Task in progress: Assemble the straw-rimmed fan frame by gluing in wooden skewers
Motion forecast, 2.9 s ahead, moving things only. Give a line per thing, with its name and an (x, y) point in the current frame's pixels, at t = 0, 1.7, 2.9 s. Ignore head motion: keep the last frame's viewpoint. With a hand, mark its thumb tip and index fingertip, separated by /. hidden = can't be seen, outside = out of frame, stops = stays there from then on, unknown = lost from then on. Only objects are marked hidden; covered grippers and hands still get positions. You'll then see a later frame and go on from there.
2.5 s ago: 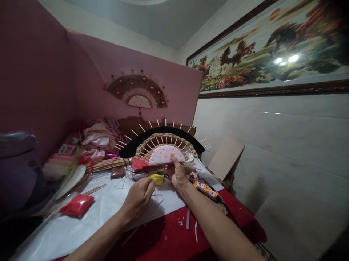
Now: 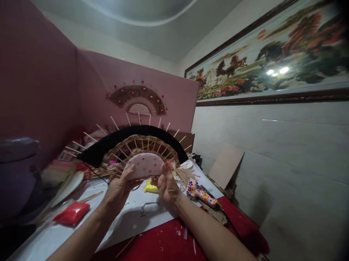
left hand: (137, 166)/(139, 162) (132, 162)/(128, 152) (127, 161)/(127, 158)

